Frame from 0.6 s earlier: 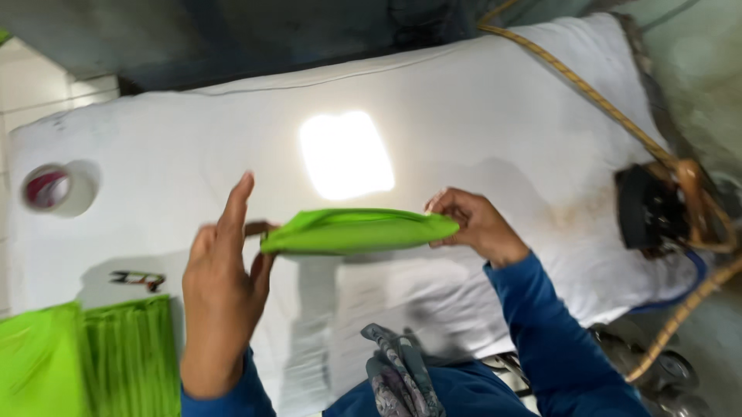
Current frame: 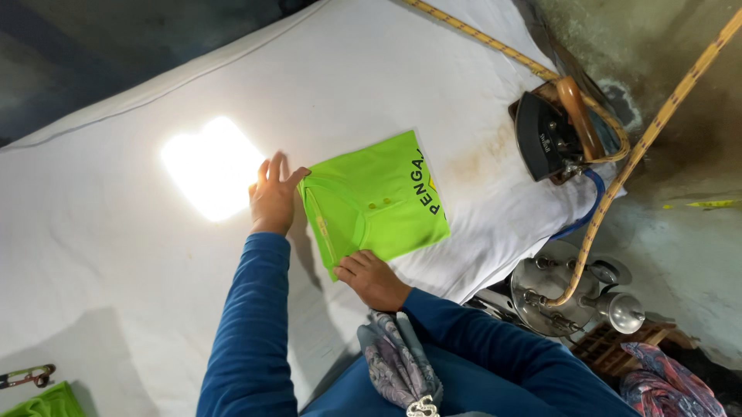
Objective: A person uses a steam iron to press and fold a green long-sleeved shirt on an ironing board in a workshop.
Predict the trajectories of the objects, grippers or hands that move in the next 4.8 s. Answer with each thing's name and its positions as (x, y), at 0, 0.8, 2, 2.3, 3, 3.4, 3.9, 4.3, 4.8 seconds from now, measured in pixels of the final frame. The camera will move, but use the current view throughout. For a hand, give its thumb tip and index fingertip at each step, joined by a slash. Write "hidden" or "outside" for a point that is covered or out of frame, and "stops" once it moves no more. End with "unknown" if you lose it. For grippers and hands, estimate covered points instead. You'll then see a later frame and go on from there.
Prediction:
steam iron with wooden handle: (554, 130) (554, 130) (473, 159) (339, 192) (375, 246) (402, 249) (500, 185) (557, 133) (547, 137)
left hand: (285, 189)/(302, 176) (349, 219)/(332, 192) (345, 283)/(319, 270) (341, 280)/(329, 274) (320, 283)/(322, 275) (339, 281)/(317, 269) (338, 289)/(311, 273) stops
right hand: (346, 280)/(340, 277) (403, 216)/(407, 184) (491, 167)/(496, 124) (362, 183)/(352, 168) (407, 260)/(396, 254) (429, 272)/(420, 252) (509, 192)/(520, 163) (567, 142)/(624, 105) (577, 118)/(584, 119)

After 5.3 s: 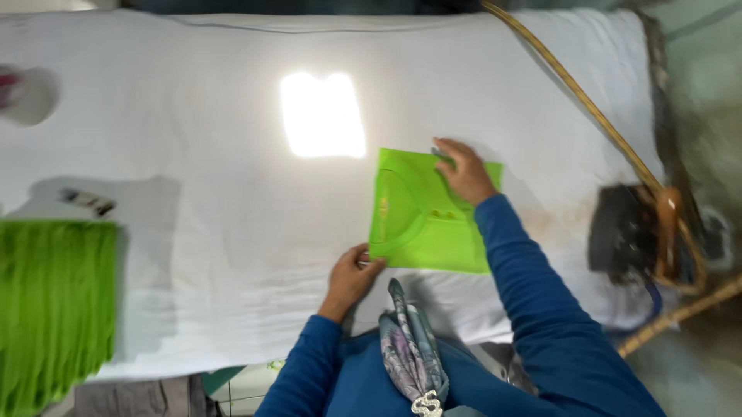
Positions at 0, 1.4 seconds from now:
folded green shirt: (435, 211) outside
left hand: (384, 269)/(370, 252) outside
right hand: (447, 171)/(444, 151) outside

